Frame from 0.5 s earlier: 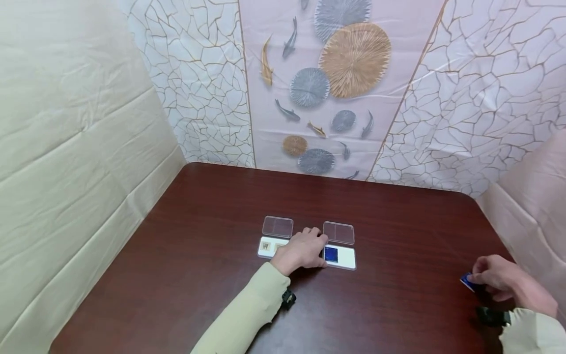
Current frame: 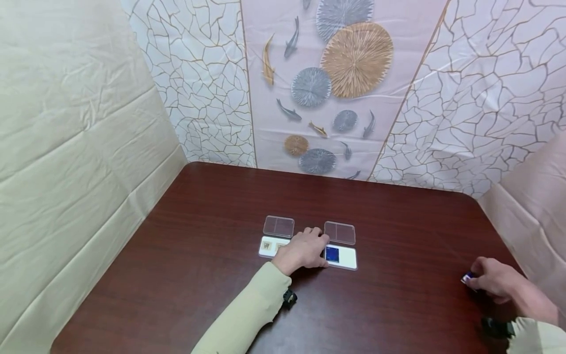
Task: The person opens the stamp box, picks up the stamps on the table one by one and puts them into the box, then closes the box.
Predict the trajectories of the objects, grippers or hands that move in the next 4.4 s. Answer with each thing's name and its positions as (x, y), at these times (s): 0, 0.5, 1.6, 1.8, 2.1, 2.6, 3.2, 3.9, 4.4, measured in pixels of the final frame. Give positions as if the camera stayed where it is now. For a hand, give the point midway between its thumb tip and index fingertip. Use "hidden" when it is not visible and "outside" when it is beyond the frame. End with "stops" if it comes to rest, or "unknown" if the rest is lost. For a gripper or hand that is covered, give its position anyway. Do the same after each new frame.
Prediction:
blue square stamp: hidden hidden (477, 269) (476, 266) (465, 261) (449, 252) (431, 243) (398, 242) (373, 241)

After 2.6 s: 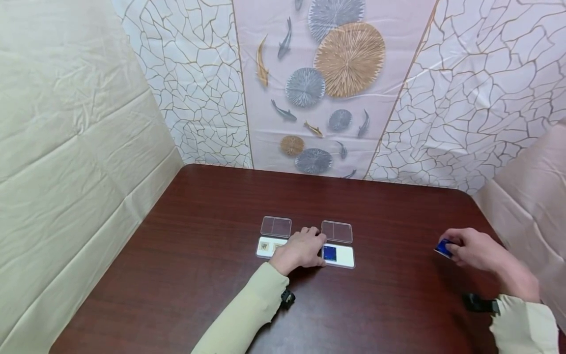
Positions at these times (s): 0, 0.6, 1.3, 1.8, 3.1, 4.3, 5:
blue square stamp: (444, 249) (426, 240) (394, 240) (369, 239) (346, 254) stops
right hand: (447, 245) (427, 239) (396, 237) (371, 237) (350, 252) stops

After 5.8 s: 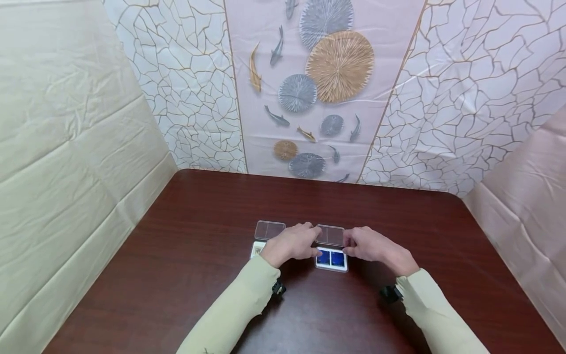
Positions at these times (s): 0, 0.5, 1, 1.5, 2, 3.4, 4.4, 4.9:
left hand: (325, 244) (327, 232) (327, 230) (327, 230) (329, 232) stops
right hand: (348, 249) (347, 245) (346, 238) stops

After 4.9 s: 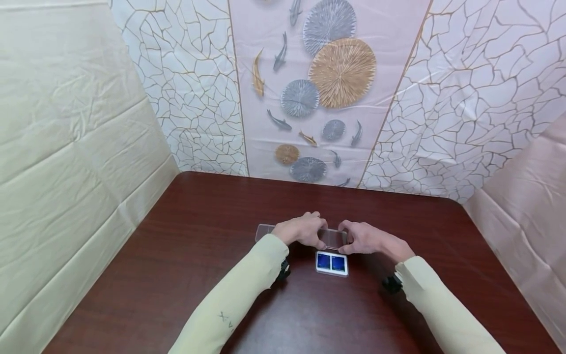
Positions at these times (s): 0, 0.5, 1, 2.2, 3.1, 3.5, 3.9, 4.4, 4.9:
clear plastic box lid: (333, 239) (335, 241) (334, 244) (331, 256) stops
left hand: (331, 238) (332, 240) (331, 243) (331, 253) (330, 259) stops
right hand: (344, 240) (345, 243) (343, 246) (343, 257) (343, 261) stops

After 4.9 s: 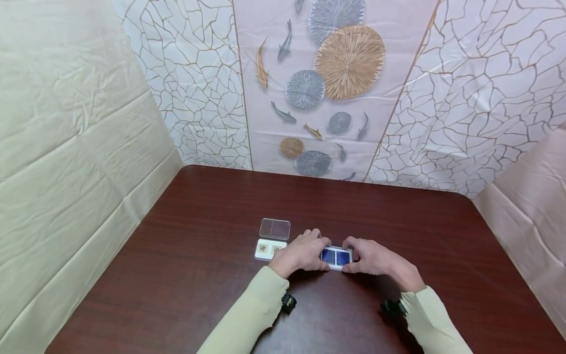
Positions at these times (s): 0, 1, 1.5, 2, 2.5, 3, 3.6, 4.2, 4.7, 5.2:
left hand: (334, 256) (335, 246) (321, 240) (308, 232) (291, 225) (276, 222) (274, 224) (274, 225) stops

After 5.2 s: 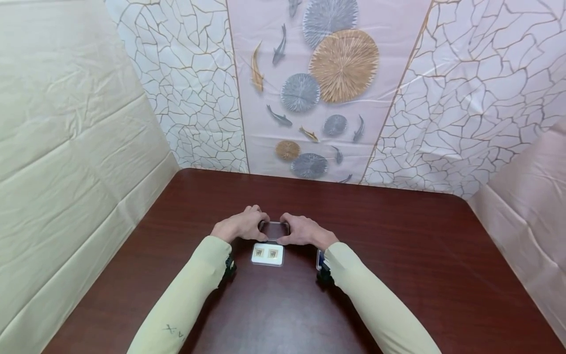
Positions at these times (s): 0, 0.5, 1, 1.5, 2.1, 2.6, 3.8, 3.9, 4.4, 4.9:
clear plastic box lid: (274, 231) (276, 231) (273, 232) (272, 235) (269, 242) (267, 250) stops
left hand: (274, 229) (275, 231) (274, 231) (274, 234) (273, 240) (270, 245) (269, 250) (269, 251) (269, 252) (270, 244)
right hand: (285, 231) (286, 232) (284, 233) (284, 237) (282, 243) (278, 248) (277, 252) (277, 252) (279, 253) (284, 251)

